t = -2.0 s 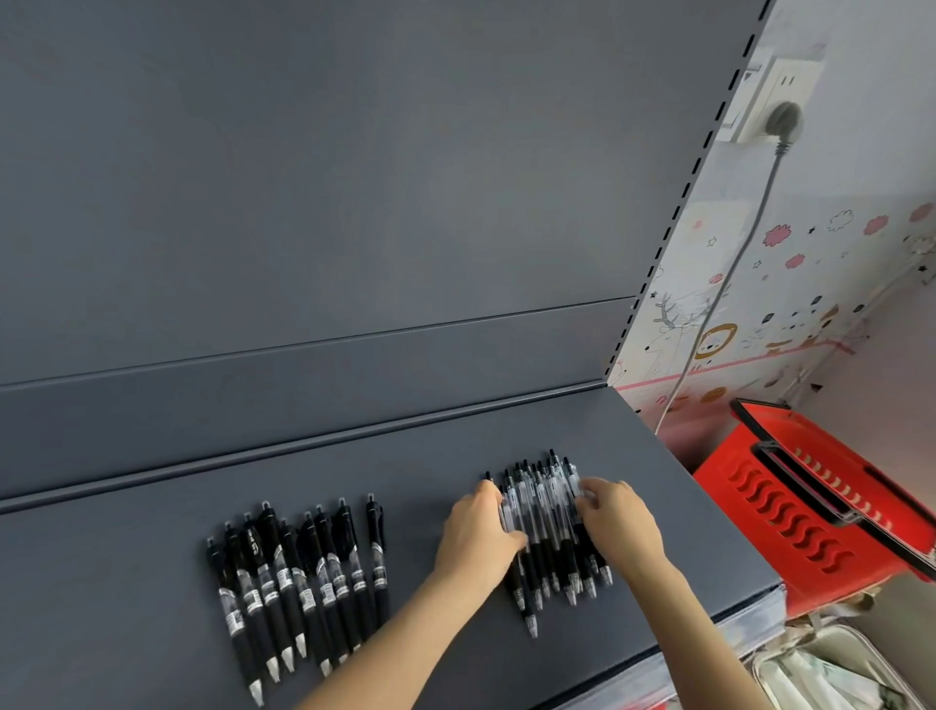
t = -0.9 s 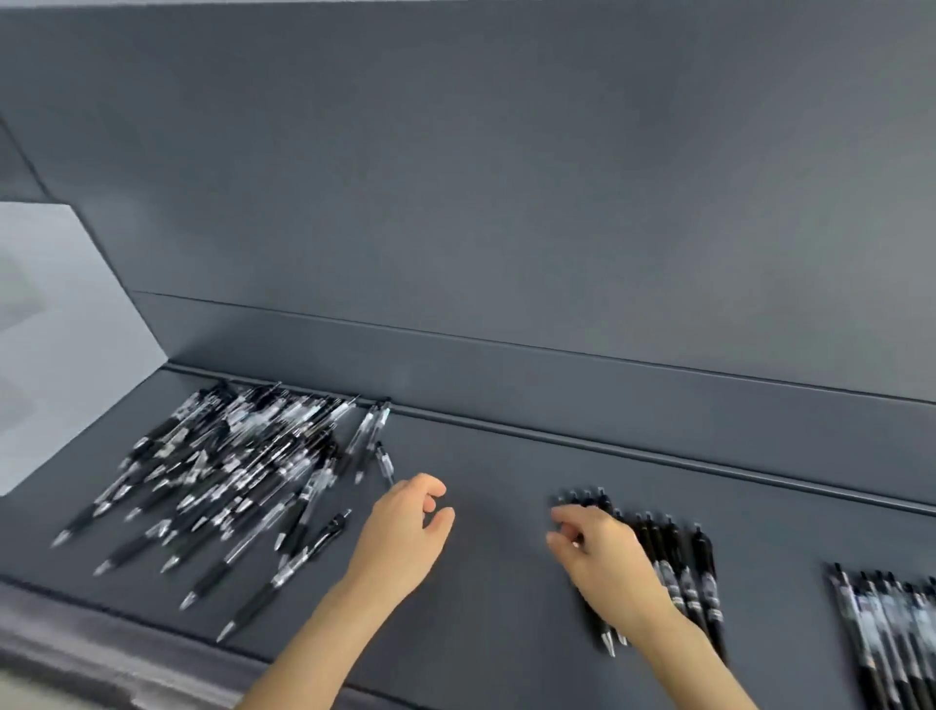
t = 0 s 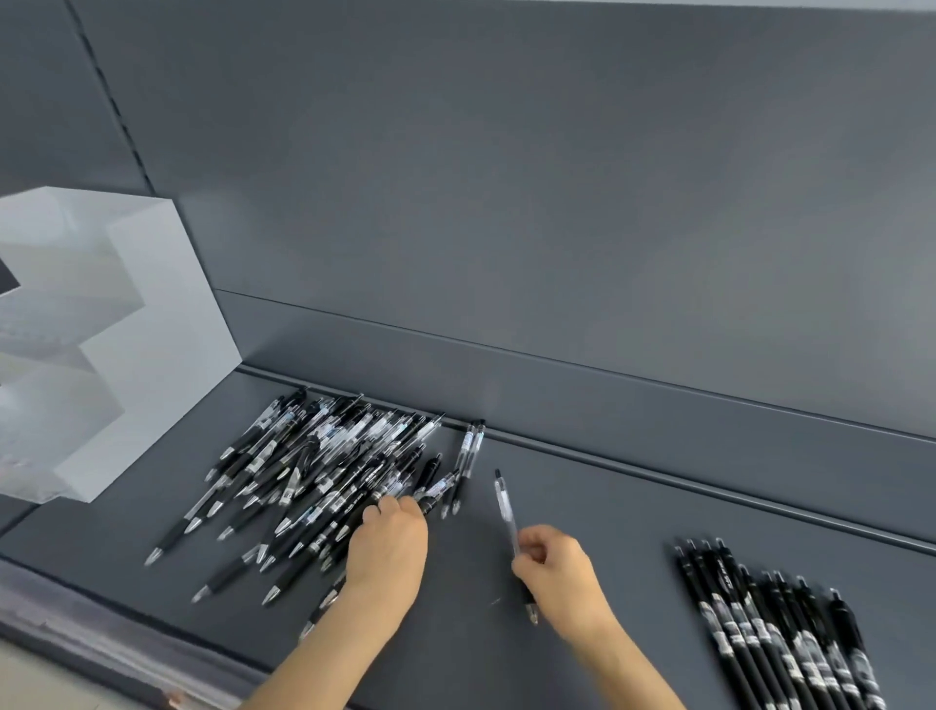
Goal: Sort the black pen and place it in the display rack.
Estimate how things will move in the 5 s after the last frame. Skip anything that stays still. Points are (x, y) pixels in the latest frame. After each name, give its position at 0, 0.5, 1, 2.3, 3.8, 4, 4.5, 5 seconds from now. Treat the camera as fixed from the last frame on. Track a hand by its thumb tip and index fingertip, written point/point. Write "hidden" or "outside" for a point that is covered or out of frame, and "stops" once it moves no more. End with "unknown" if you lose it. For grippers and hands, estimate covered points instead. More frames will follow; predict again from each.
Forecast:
clear-barrel pen: (515, 545) (584, 558) (753, 596) (732, 629) outside hidden hidden hidden
black pen: (467, 608) (498, 596) (653, 637) (649, 604) outside (923, 690) (792, 656) hidden
clear-barrel pen: hidden (527, 521) (689, 578) (649, 554) outside hidden hidden hidden
black pen: hidden (532, 533) (675, 584) (699, 665) (686, 642) stops
left hand: (392, 527)/(404, 496) (528, 558)/(536, 568) (674, 611)/(688, 619) (657, 572)/(670, 559) (929, 679)/(935, 678) (879, 655)/(885, 647) (776, 611)/(740, 574) (658, 556)/(639, 531)
right hand: (522, 558)/(507, 552) (573, 556)/(561, 557) (715, 575)/(701, 591) (709, 653)/(759, 662) outside outside (879, 658)/(867, 652) (776, 612)/(769, 615)

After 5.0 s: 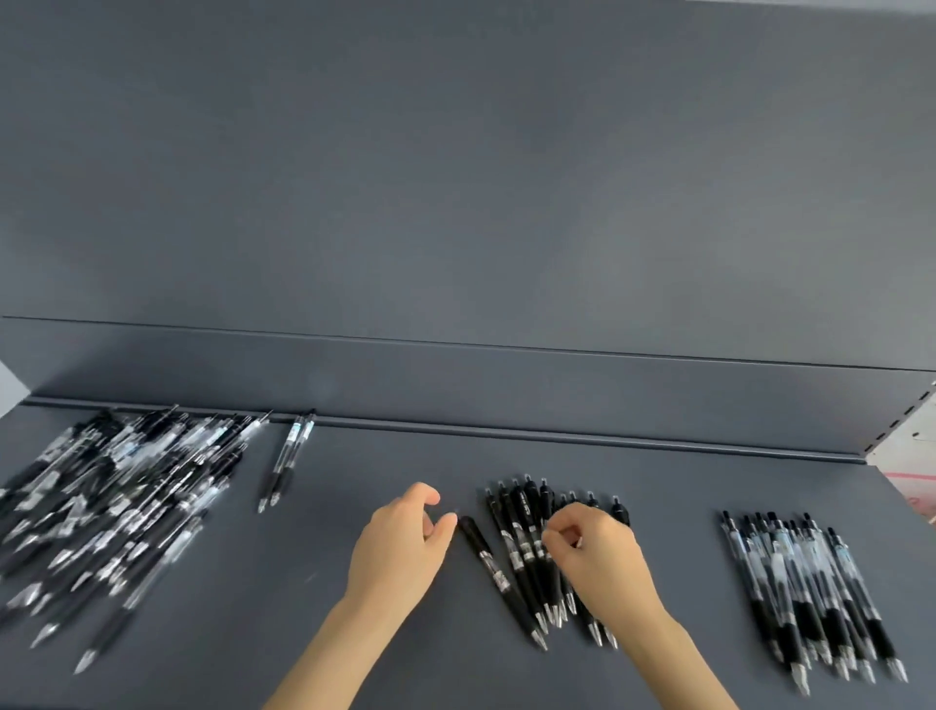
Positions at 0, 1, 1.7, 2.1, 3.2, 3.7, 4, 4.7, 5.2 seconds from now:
clear-barrel pen: (279, 464) (286, 453) (300, 493) (302, 500) (720, 571) (802, 600) hidden hidden hidden
clear-barrel pen with blue label: (294, 458) (299, 448) (309, 486) (316, 490) (631, 562) (695, 569) (734, 565) (837, 605) hidden
black pen: hidden hidden (168, 479) (238, 529) (590, 582) (663, 584) (698, 588) (692, 602) (702, 606)
black pen: hidden hidden (199, 455) (259, 473) (614, 534) (682, 543) (717, 544) (728, 572) (736, 566)
left hand: (446, 499)/(437, 481) (176, 504)/(146, 483) (192, 461)/(180, 479) (291, 482)/(286, 485) (657, 559)/(654, 554) (728, 564)/(718, 555) (769, 561)/(754, 554) (743, 573)/(744, 567) (754, 563)/(755, 559)
right hand: (547, 523)/(543, 527) (225, 473)/(247, 464) (292, 506)/(299, 491) (255, 519)/(279, 511) (729, 594)/(727, 586) (828, 570)/(823, 575) (747, 582)/(759, 592) (871, 601)/(857, 626) (724, 582)/(729, 570)

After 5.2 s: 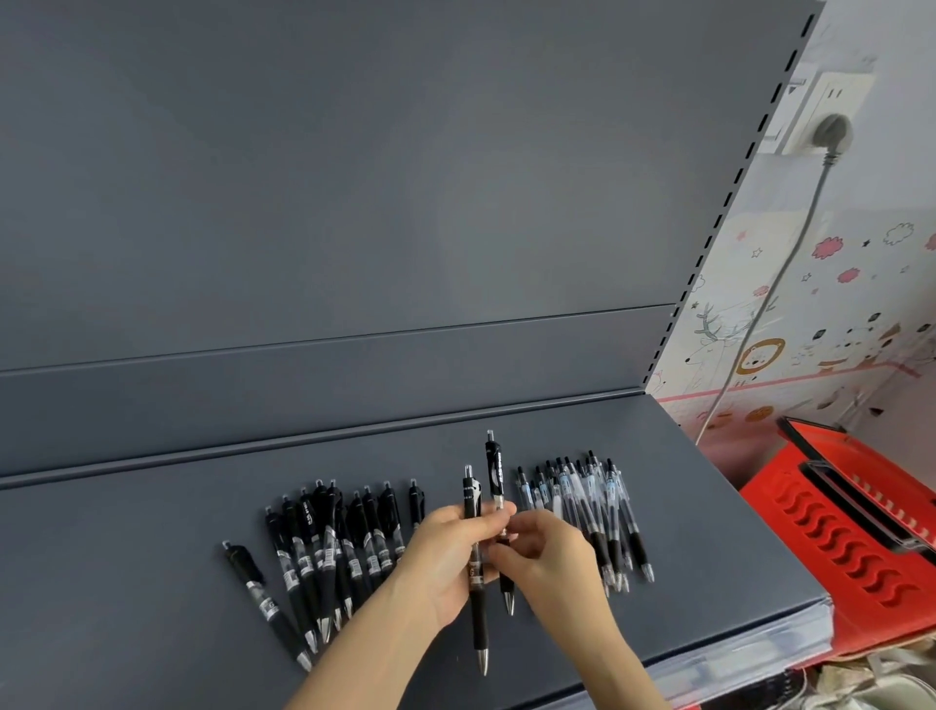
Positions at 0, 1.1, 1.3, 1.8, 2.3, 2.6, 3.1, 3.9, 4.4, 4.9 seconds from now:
black pen: (269, 606) (263, 580) (261, 584) hidden hidden hidden hidden hidden hidden hidden
black pen: (475, 571) (286, 598) (289, 599) hidden hidden hidden hidden hidden hidden hidden
black pen: (500, 523) (363, 566) (357, 569) hidden hidden hidden hidden hidden hidden hidden
clear-barrel pen with blue label: hidden outside outside outside outside outside outside (28, 560) (294, 548) (556, 540)
clear-barrel pen with blue label: hidden hidden hidden hidden hidden hidden outside (7, 563) (274, 552) (542, 547)
black pen: hidden hidden hidden hidden hidden hidden outside outside (179, 615) (423, 582)
black pen: hidden hidden hidden hidden hidden hidden outside outside (234, 539) (450, 523)
left hand: (514, 515)/(520, 510) (257, 558)/(262, 554) (253, 561)/(242, 529) outside outside outside outside outside (224, 587)/(241, 568) (448, 558)/(454, 551)
right hand: (489, 542)/(493, 529) (359, 553)/(366, 541) (346, 544)/(352, 521) (125, 588)/(156, 541) outside outside outside outside (264, 555)/(258, 585) (547, 549)/(563, 568)

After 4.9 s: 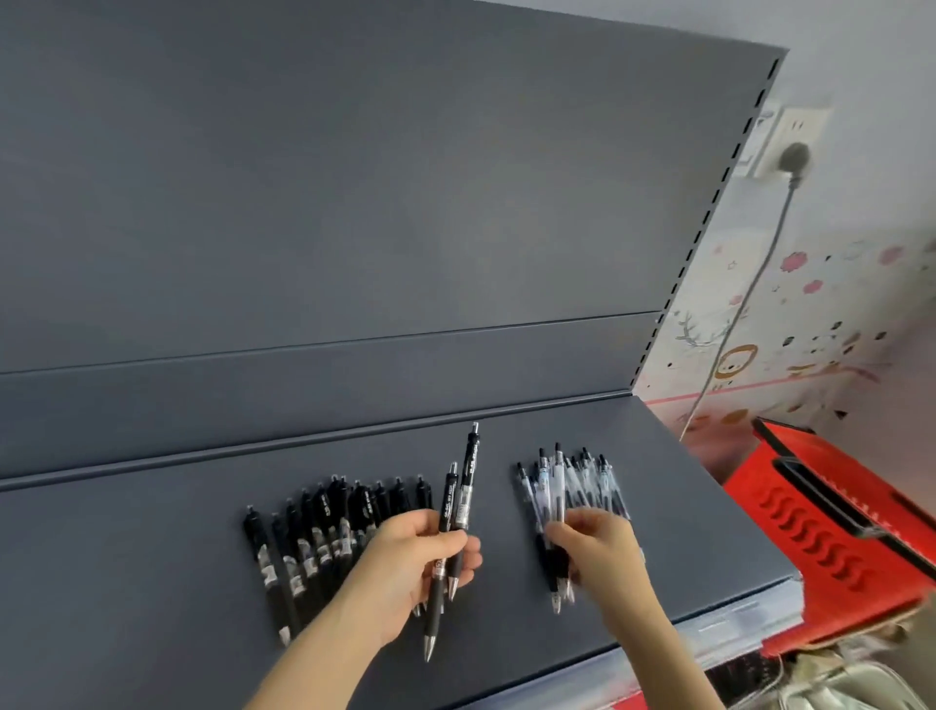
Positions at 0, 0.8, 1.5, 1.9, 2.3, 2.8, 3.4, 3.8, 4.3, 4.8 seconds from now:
clear-barrel pen with blue label: (560, 524) (609, 516) hidden hidden hidden hidden hidden hidden hidden hidden
clear-barrel pen with blue label: (548, 530) (592, 514) hidden hidden hidden hidden hidden hidden hidden hidden
black pen: (442, 562) (487, 550) (247, 571) (270, 576) (282, 573) (259, 584) (259, 584) hidden hidden hidden
black pen: (464, 509) (506, 506) (421, 528) (397, 547) (399, 547) hidden hidden hidden hidden hidden
left hand: (463, 542)/(468, 535) (508, 533)/(513, 527) (247, 555)/(268, 530) (253, 561)/(254, 574) (269, 552)/(262, 552) (211, 568)/(204, 528) outside outside outside outside
right hand: (552, 533)/(569, 548) (603, 491)/(601, 474) (423, 517)/(421, 540) (398, 530)/(398, 518) (397, 530)/(394, 510) (340, 531)/(338, 510) outside outside outside outside

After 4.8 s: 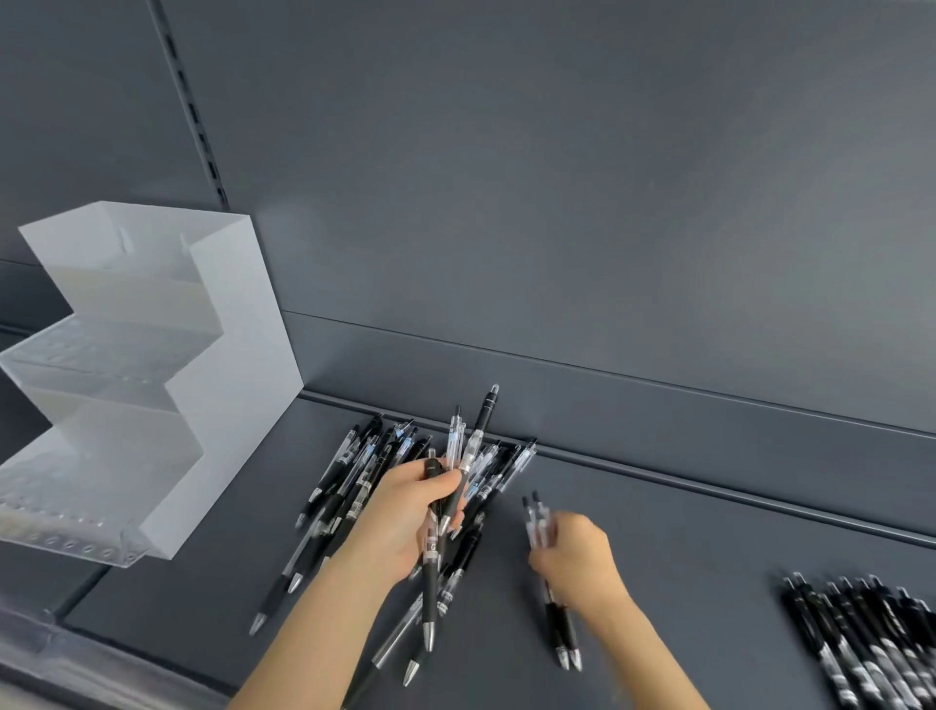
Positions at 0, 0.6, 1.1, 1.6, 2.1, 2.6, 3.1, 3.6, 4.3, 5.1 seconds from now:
clear-barrel pen with blue label: (547, 583) (625, 563) (828, 602) outside outside outside hidden hidden hidden hidden
clear-barrel pen: (557, 581) (669, 601) (916, 685) outside outside outside hidden hidden hidden hidden
black pen: (468, 461) (576, 520) (802, 596) outside outside outside outside outside hidden hidden
black pen: (431, 550) (536, 615) (786, 702) outside outside outside outside outside outside outside
clear-barrel pen with blue label: (450, 471) (555, 533) (769, 597) outside outside outside outside outside outside outside
left hand: (462, 477)/(471, 479) (572, 542)/(584, 532) (833, 622)/(809, 589) outside outside outside outside outside outside outside
right hand: (548, 555)/(558, 550) (621, 531)/(609, 517) (855, 560)/(842, 572) outside outside outside outside outside outside outside

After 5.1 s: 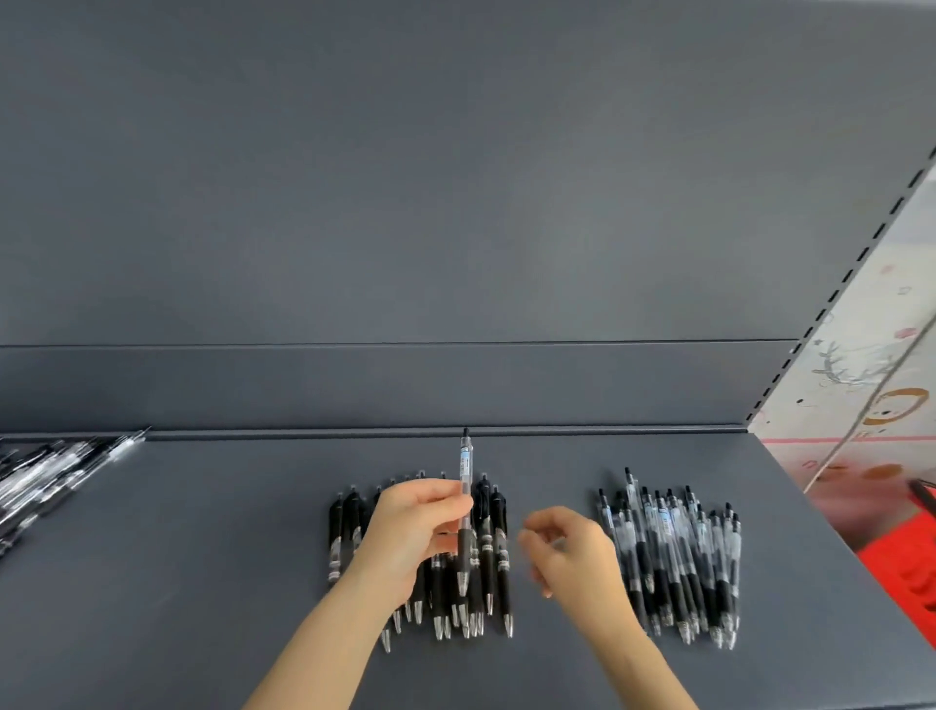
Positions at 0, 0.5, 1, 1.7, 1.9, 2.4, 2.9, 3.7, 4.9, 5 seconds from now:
clear-barrel pen with blue label: (465, 512) (592, 549) (605, 555) hidden hidden hidden hidden hidden hidden hidden
bunch of black pens: hidden hidden hidden hidden hidden hidden outside outside (32, 493) (36, 506)
pair of clear-barrel pens: hidden hidden hidden hidden hidden (36, 485) (48, 488) (56, 484) (22, 485) (27, 491)
left hand: (472, 502)/(478, 490) (588, 530)/(594, 526) (605, 523)/(598, 493) (322, 523)/(319, 483) (142, 540)/(148, 502) outside outside (16, 496)/(9, 483) (70, 459)/(73, 467) (81, 462)/(75, 482)
right hand: (523, 532)/(521, 529) (713, 559)/(701, 553) (701, 550)/(691, 545) (450, 516)/(469, 478) (296, 522)/(323, 483) (58, 531)/(84, 527) (47, 482)/(70, 472) (60, 487)/(88, 466) (51, 499)/(21, 504) (47, 508)/(34, 508)

